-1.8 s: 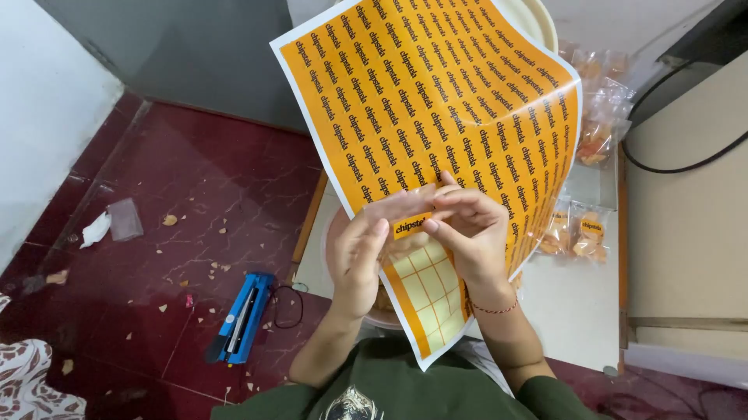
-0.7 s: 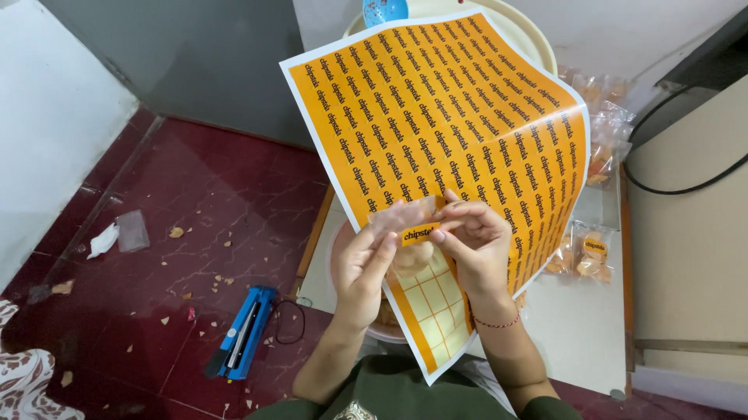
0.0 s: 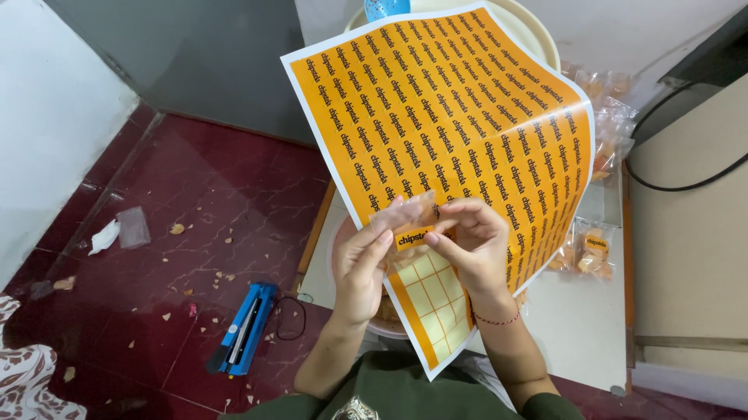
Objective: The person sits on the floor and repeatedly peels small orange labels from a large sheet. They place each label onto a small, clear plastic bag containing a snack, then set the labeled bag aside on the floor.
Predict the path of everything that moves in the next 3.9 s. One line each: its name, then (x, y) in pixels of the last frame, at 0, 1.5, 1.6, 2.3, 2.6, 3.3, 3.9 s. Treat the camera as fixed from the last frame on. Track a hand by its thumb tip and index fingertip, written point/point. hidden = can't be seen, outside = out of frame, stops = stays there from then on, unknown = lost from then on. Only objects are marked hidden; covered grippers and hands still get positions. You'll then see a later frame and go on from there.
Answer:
large orange label sheet: (445, 159) (445, 159) (445, 159) (445, 159) (445, 159) (445, 159) (471, 153)
small clear snack bag: (407, 228) (411, 230) (410, 230) (412, 238) (412, 238) (462, 262) (610, 272)
small orange label: (413, 238) (418, 233) (417, 232) (412, 239) (412, 241) (460, 271) (611, 270)
left hand: (387, 231)/(407, 209) (412, 238)/(413, 203) (412, 238)/(411, 203) (404, 238)/(398, 216) (396, 234)/(395, 211) (444, 284)/(414, 233) (531, 387)/(549, 339)
right hand: (420, 236)/(437, 207) (418, 234)/(440, 202) (418, 233)/(444, 198) (412, 234)/(418, 236) (426, 224)/(422, 236) (458, 262)/(455, 258) (606, 277)/(608, 264)

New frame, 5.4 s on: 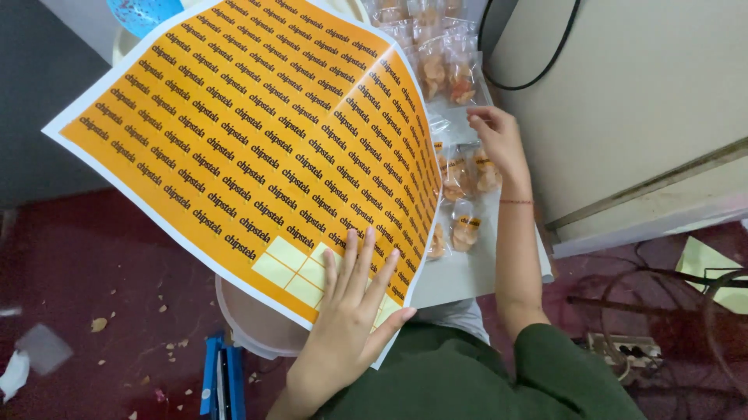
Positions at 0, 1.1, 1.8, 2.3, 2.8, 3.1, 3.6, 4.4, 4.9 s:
large orange label sheet: (275, 152) (265, 165) (272, 172) (272, 172) (256, 177) (255, 175) (254, 169) (244, 161) (245, 163)
small clear snack bag: hidden (455, 68) (400, 265) (379, 274) (231, 317) (231, 310) (294, 303) (292, 299) (290, 298)
left hand: (414, 312)/(398, 250) (409, 306)/(395, 249) (399, 308)/(367, 247) (366, 292)/(349, 253) (208, 320)/(205, 296) (210, 306)/(216, 299) (283, 287)/(290, 290) (271, 269)/(280, 275) (264, 274)/(276, 278)
right hand: (473, 117)/(465, 112) (477, 47)/(478, 46) (401, 285)/(375, 243) (394, 267)/(373, 238) (340, 262)/(319, 239) (319, 283)/(291, 242) (314, 265)/(295, 243) (311, 258)/(308, 257) (305, 262)/(303, 257)

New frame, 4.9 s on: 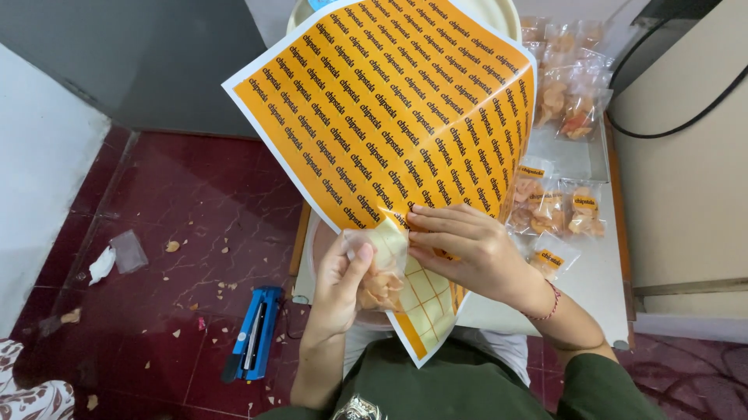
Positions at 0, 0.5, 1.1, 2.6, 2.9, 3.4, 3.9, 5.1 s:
left hand: (363, 244)/(370, 251) (369, 252)/(378, 252) (364, 259)/(370, 260) (358, 252)/(369, 254) (357, 253)/(367, 254) (360, 259)/(370, 256) stops

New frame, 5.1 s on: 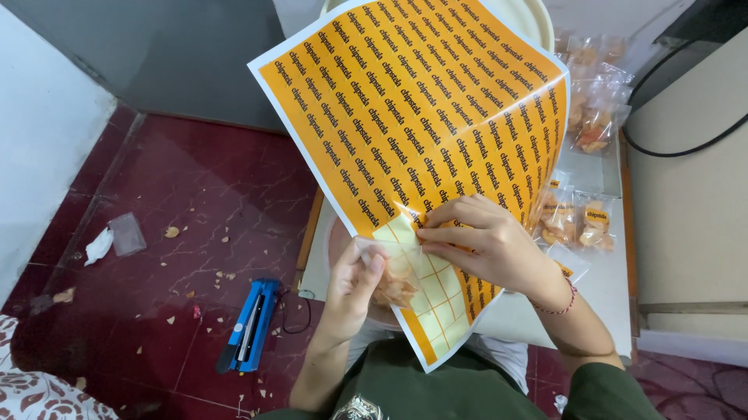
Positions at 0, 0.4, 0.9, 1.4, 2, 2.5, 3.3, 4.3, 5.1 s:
small orange label: hidden hidden hidden hidden hidden hidden hidden (407, 215) (430, 218)
right hand: (425, 240)/(422, 239) (424, 236)/(425, 234) (436, 231)/(440, 229) (438, 225)/(439, 228) (413, 243)/(402, 210) (409, 231)/(393, 202) (427, 230)/(426, 228) (435, 232)/(405, 222) (458, 216)/(434, 223)

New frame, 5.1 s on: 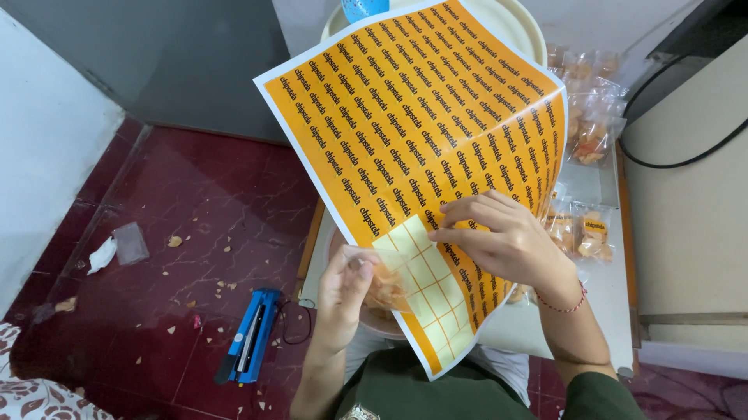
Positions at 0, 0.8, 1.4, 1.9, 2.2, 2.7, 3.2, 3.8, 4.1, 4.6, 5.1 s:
small clear snack bag: (380, 280) (369, 288) (369, 284) (370, 282) (368, 281) (364, 281) (363, 272) (392, 260) (397, 260) (400, 260) (408, 264)
small orange label: (430, 229) (445, 259) (443, 266) (439, 231) (434, 231) (435, 236) (444, 220) (443, 235) (436, 244) (437, 248) (440, 254)
left hand: (368, 265)/(378, 266) (351, 286)/(363, 277) (355, 283)/(365, 274) (357, 283)/(363, 274) (356, 280)/(362, 270) (352, 279)/(360, 270) (358, 271)/(346, 253) (414, 267)/(409, 248) (427, 262)/(418, 254) (425, 259)/(420, 255) (439, 272)/(430, 267)
right hand: (457, 227)/(434, 233) (461, 269)/(458, 277) (459, 266)/(454, 275) (463, 237)/(451, 244) (450, 238)/(426, 242) (443, 242)/(431, 240) (454, 225)/(464, 209) (450, 236)/(463, 218) (449, 240)/(463, 224) (448, 245)/(460, 226) (450, 250)/(461, 231)

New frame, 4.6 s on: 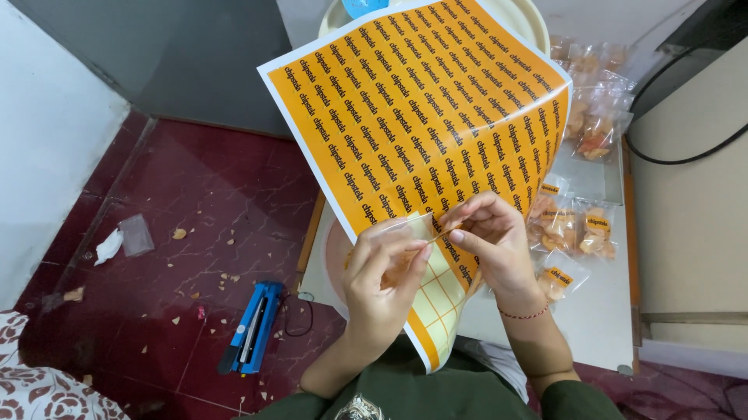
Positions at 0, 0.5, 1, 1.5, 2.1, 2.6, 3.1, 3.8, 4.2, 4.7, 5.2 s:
small clear snack bag: (401, 249) (409, 252) (408, 250) (410, 254) (408, 255) (406, 257) (401, 256) (401, 230) (393, 228) (401, 225) (409, 230)
small orange label: (438, 237) (441, 243) (439, 243) (440, 244) (441, 245) (440, 244) (434, 239) (466, 240) (449, 233) (444, 246) (426, 248)
left hand: (427, 248)/(421, 244) (440, 261)/(431, 256) (432, 256)/(424, 256) (433, 255)/(429, 244) (435, 258)/(430, 242) (435, 259)/(427, 253) (423, 246)/(420, 242) (408, 239)/(375, 211) (400, 235)/(372, 215) (395, 232)/(394, 206) (400, 235)/(393, 206)
right hand: (450, 235)/(462, 216) (452, 239)/(463, 220) (451, 237)/(461, 220) (451, 239)/(462, 221) (452, 241)/(461, 223) (450, 242)/(459, 222) (441, 247)/(453, 236) (479, 237)/(485, 234) (456, 236)/(472, 209) (448, 253)/(458, 241) (432, 248)/(440, 235)

